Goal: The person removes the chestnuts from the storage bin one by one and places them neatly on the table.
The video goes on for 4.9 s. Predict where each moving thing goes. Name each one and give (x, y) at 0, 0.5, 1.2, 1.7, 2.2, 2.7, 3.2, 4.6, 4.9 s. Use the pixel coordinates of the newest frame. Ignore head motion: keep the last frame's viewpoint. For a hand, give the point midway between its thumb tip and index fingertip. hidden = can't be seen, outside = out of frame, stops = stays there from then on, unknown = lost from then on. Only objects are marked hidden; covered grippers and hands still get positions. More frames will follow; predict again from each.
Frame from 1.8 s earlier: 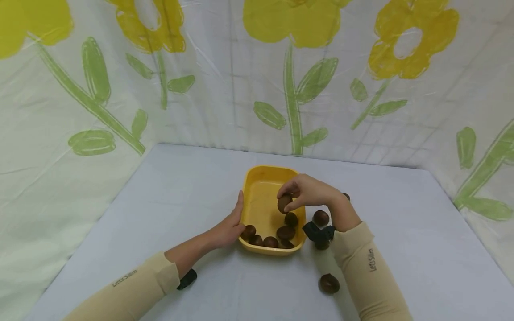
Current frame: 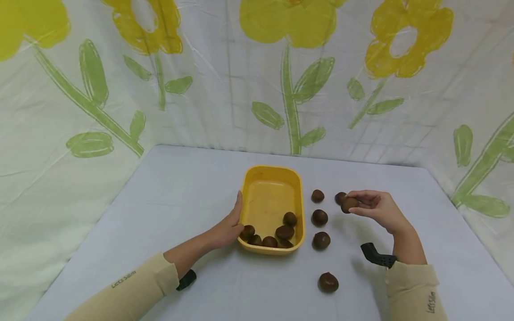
brown chestnut: (349, 204) (353, 214) (352, 218) (351, 218) (349, 218) (347, 218) stops
right hand: (347, 204) (350, 211) (347, 217) (346, 217) (344, 218) (345, 217) (346, 216) (352, 198) (350, 192)

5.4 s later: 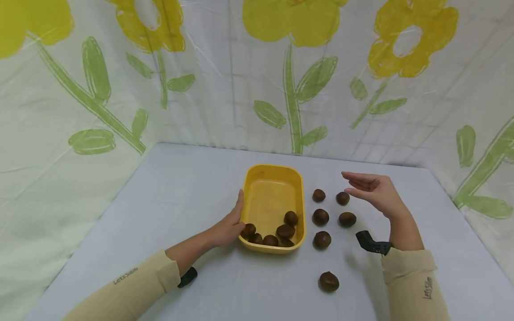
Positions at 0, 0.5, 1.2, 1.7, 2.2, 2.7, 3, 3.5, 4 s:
right hand: (344, 183) (324, 176) (296, 174) (280, 181) (269, 194) (270, 204) (275, 213) (286, 221) (285, 220)

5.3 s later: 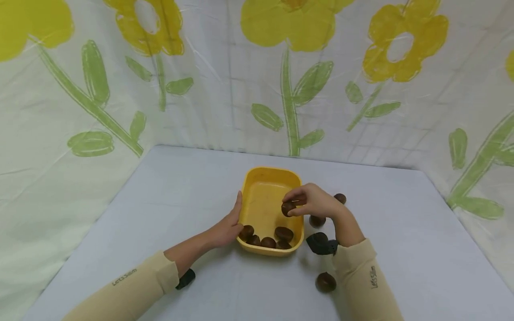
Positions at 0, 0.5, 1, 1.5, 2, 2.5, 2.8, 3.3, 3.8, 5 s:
brown chestnut: (288, 209) (299, 214) (320, 220) (342, 234) (352, 243) stops
right hand: (283, 208) (294, 213) (316, 222) (337, 233) (347, 242) stops

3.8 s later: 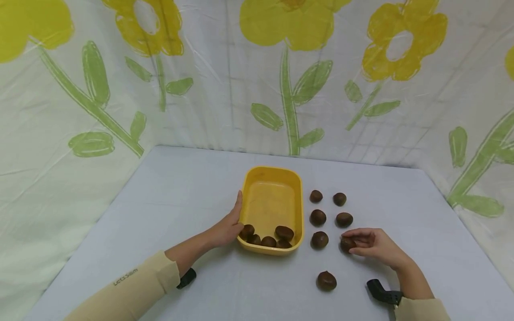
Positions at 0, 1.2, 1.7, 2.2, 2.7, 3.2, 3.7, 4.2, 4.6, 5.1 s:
right hand: (345, 243) (344, 243) (347, 239) (349, 229) (335, 213) (310, 200) (288, 198) (270, 198) (260, 198) (251, 201)

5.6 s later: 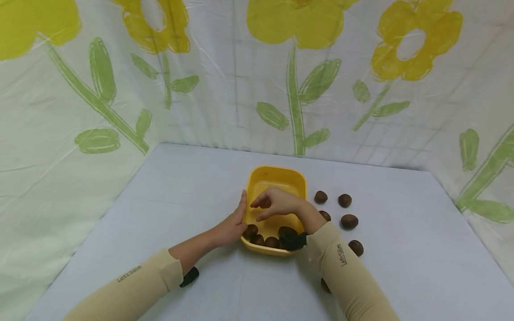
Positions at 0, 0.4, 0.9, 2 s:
right hand: (250, 214) (249, 223) (248, 229) (246, 232)

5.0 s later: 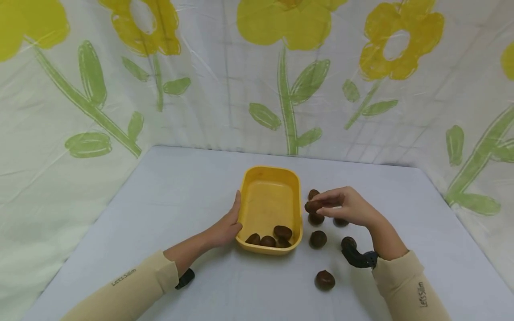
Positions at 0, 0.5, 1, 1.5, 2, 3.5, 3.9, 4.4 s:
brown chestnut: (312, 207) (335, 220) (346, 233) (355, 247) (355, 257) (355, 277) (357, 279) (358, 280)
right hand: (312, 208) (336, 220) (347, 234) (354, 248) (355, 258) (358, 280) stops

